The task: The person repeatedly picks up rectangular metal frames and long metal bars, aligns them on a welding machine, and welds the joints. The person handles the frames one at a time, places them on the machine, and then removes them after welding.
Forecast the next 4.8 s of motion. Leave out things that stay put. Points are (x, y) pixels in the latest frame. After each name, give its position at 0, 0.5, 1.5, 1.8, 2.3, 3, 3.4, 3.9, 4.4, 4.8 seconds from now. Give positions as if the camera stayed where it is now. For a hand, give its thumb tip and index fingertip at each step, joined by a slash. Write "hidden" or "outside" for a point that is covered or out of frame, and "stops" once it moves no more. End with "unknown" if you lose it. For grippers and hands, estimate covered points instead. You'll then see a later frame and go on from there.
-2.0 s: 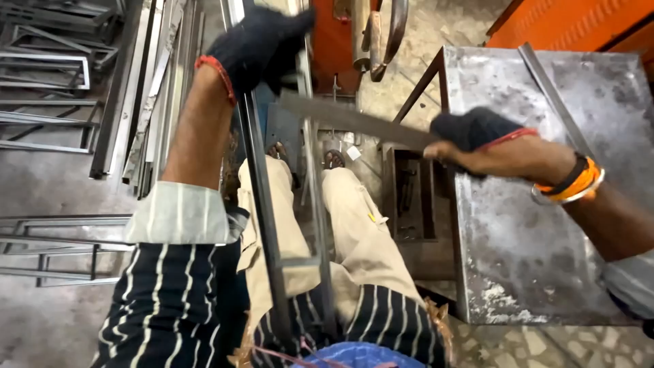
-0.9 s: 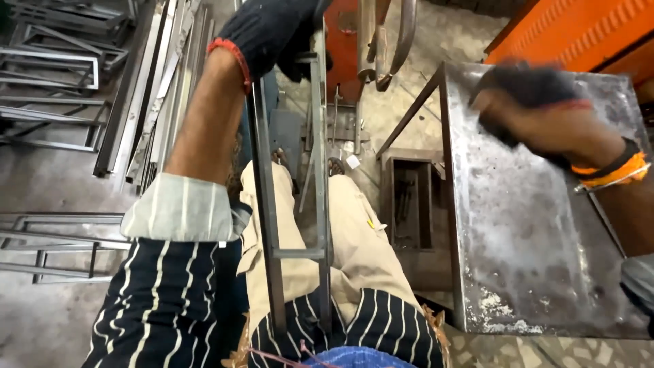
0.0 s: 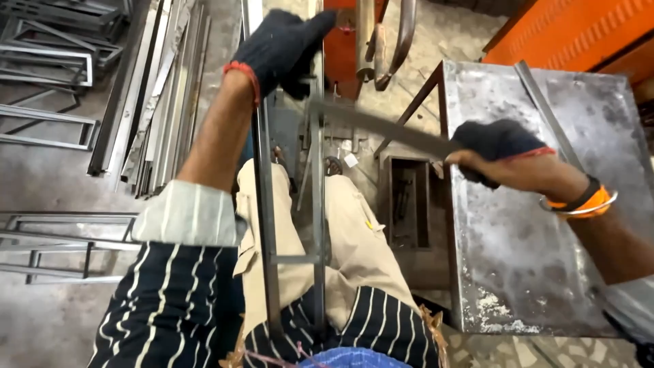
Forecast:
flat metal file with dark handle: (404, 133) (491, 181) (478, 157) stops
ladder-shaped metal frame: (289, 164) (280, 158) (252, 190) (187, 219) (10, 349) (8, 364) (8, 364) (8, 364) hidden hidden
flat metal guide plate with rod: hidden hidden (300, 207) (325, 198) (272, 210) (276, 170) (292, 169) (285, 179) (279, 184) (282, 186)
left hand: (331, 14)/(313, 58) (302, 23)/(289, 56) (249, 82)/(242, 88) (165, 119)/(150, 134) outside (144, 199)/(142, 195) (165, 163)/(166, 162) (175, 166)/(178, 166) (158, 166)/(146, 164) (162, 167)/(150, 164)
right hand: (448, 169)/(460, 168) (474, 181)/(485, 190) (291, 132)/(295, 133) (320, 146)/(310, 137) (271, 238)/(266, 219) (275, 185)/(275, 175) (290, 181)/(290, 177) (282, 191)/(284, 185) (277, 196)/(278, 189) (280, 198)/(280, 192)

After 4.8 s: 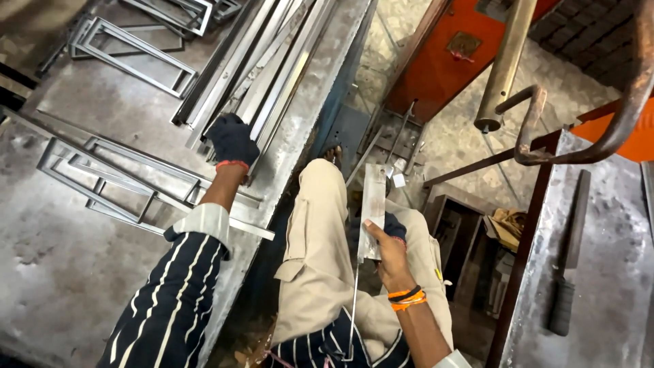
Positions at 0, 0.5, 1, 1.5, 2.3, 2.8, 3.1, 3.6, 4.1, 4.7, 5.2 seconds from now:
flat metal guide plate with rod: (372, 212) (370, 212) (369, 210) (383, 205) (368, 172) (413, 120) (355, 163) (279, 183) (316, 165) (342, 166) (393, 184)
long metal bar: hidden hidden (268, 100) (301, 76) (343, 93) (398, 133) (347, 168) (271, 187) (317, 184) (337, 182) (383, 194)
rectangular metal frame with long rail: (141, 171) (141, 171) (141, 171) (141, 171) (141, 171) (141, 171) (141, 171) (141, 171) (170, 170) (125, 119) (311, 134)
left hand: (253, 141)/(244, 134) (262, 146)/(245, 139) (259, 141)/(245, 139) (292, 126)/(294, 134) (339, 138)/(334, 121) (379, 220)/(388, 219) (345, 143)/(354, 140) (249, 142)/(270, 154) (179, 144)/(184, 141) (137, 100)/(120, 97) (286, 128)/(282, 115)
right hand: (367, 224)/(366, 216) (365, 225)/(363, 217) (364, 225)/(361, 222) (377, 224)/(375, 216) (366, 199)/(378, 197) (410, 167)/(397, 159) (356, 209)/(350, 188) (317, 225)/(298, 239) (350, 206)/(319, 226) (369, 214)/(333, 230) (404, 238)/(364, 240)

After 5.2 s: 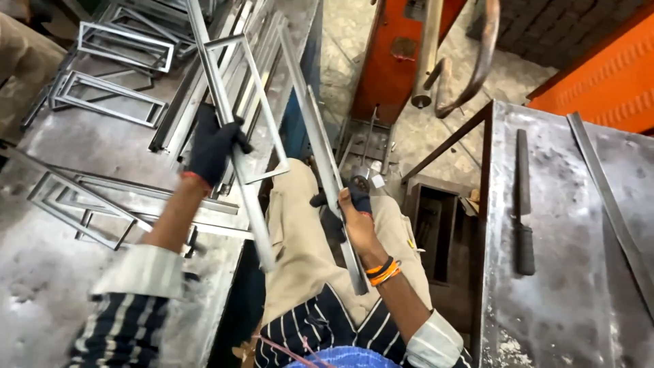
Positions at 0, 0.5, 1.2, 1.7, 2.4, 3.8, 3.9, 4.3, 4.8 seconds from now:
flat metal guide plate with rod: (327, 148) (361, 156) (468, 149) (452, 174) (469, 133) (436, 191) (420, 175) (266, 225) (238, 194)
long metal bar: (321, 158) (357, 167) (472, 160) (461, 171) (475, 119) (441, 188) (424, 172) (214, 183) (81, 274)
rectangular metal frame with long rail: (240, 112) (337, 145) (448, 118) (442, 135) (459, 82) (419, 162) (400, 151) (187, 179) (70, 292)
left hand: (237, 125)/(232, 116) (318, 151)/(316, 123) (424, 128)/(421, 79) (416, 148)/(410, 104) (429, 104)/(429, 102) (388, 191)/(394, 175) (374, 183)/(376, 158) (197, 199)/(192, 194) (76, 307)/(43, 317)
right hand: (344, 190)/(316, 203) (374, 203)/(363, 201) (465, 198)/(441, 212) (448, 229)/(427, 239) (468, 157)/(440, 167) (421, 249)/(407, 234) (409, 213)/(398, 214) (283, 242)/(307, 247) (256, 218)/(251, 208)

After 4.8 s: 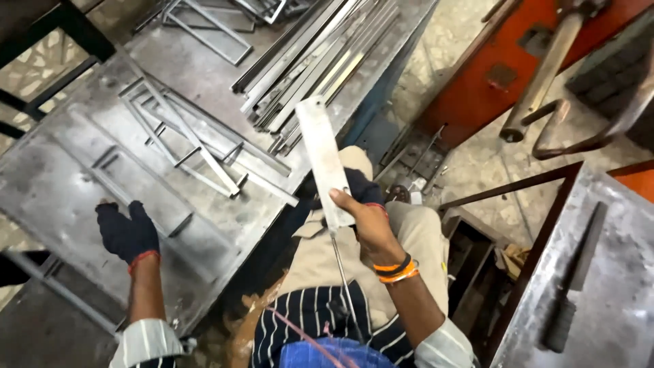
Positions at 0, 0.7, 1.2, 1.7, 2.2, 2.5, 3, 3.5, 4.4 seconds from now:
flat metal guide plate with rod: (325, 164) (413, 181) (405, 189) (398, 191) (397, 191) (402, 190) (429, 170) (480, 134) (396, 159)
long metal bar: hidden hidden hidden hidden (336, 72) (359, 86) (427, 88) (494, 86) (385, 172)
left hand: (135, 206)/(108, 204) (304, 121)/(297, 119) (307, 120)/(308, 117) (317, 128)/(298, 117) (306, 121)/(295, 113) (342, 130)/(344, 135) (412, 124)/(414, 138) (451, 174)/(450, 176) (381, 126)/(392, 134)
right hand: (334, 193)/(330, 181) (405, 198)/(407, 182) (397, 205)/(393, 197) (391, 207)/(385, 203) (390, 207)/(383, 206) (399, 203)/(392, 199) (426, 179)/(429, 181) (459, 167)/(449, 167) (397, 198)/(392, 190)

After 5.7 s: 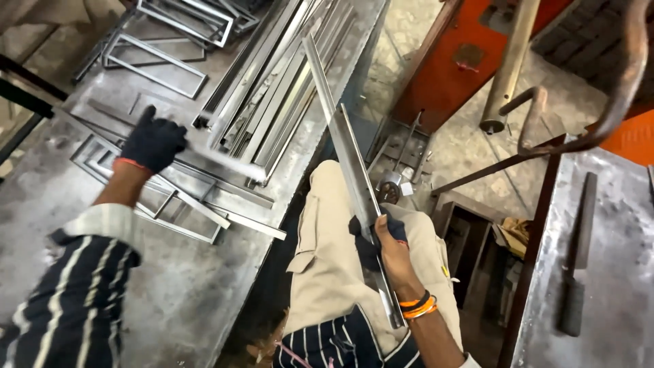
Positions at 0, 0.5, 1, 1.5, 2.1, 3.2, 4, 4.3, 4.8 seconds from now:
flat metal guide plate with rod: (360, 169) (384, 165) (394, 171) (440, 179) (537, 235) (533, 215) (549, 192) (578, 157) (593, 159)
long metal bar: (354, 184) (379, 183) (394, 190) (432, 201) (538, 249) (539, 215) (577, 172) (595, 135) (597, 147)
rectangular metal frame with long rail: (174, 138) (183, 52) (358, 125) (434, 177) (566, 238) (580, 191) (599, 142) (615, 106) (611, 122)
left hand: (178, 146)/(182, 139) outside (327, 79)/(315, 46) (403, 125)/(402, 113) (481, 211)/(479, 161) (499, 186)/(501, 128) (542, 145)/(538, 146) (557, 100)/(553, 101) (551, 100)/(553, 99)
right hand: (382, 216)/(367, 222) (402, 219)/(375, 231) (408, 234)/(384, 213) (439, 245)/(409, 254) (511, 305)/(489, 296) (506, 271)/(488, 253) (536, 229)/(506, 214) (576, 178)/(538, 174) (589, 184)/(564, 171)

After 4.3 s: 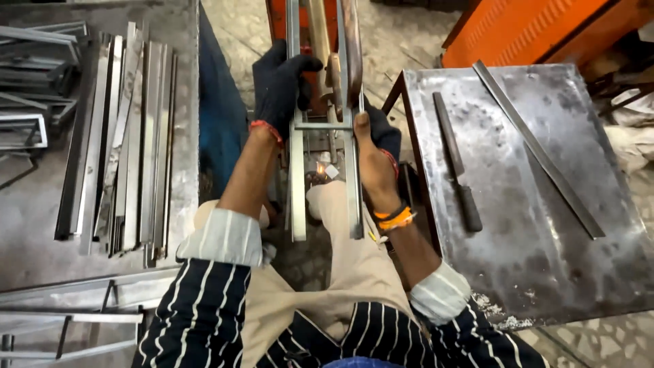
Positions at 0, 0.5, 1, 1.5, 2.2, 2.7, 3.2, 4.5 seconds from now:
flat metal guide plate with rod: (361, 97) (363, 96) (348, 177) (340, 202) (245, 191) (160, 318) (206, 203) (259, 210)
long metal bar: (348, 77) (353, 87) (343, 177) (338, 189) (231, 198) outside outside hidden
rectangular metal frame with long rail: (319, 56) (325, 69) (315, 160) (310, 176) (194, 198) outside outside hidden
left hand: (311, 61)/(312, 62) (309, 62)/(313, 60) (296, 168)/(303, 167) (292, 193)/(299, 193) (201, 208)/(204, 204) outside (114, 278)/(111, 281) (184, 221)/(195, 224)
right hand: (363, 117)/(349, 125) (367, 119)/(356, 114) (347, 239)/(340, 215) (336, 270)/(335, 239) (254, 232)/(274, 238) (186, 319)/(195, 319) (210, 226)/(208, 225) (263, 227)/(261, 219)

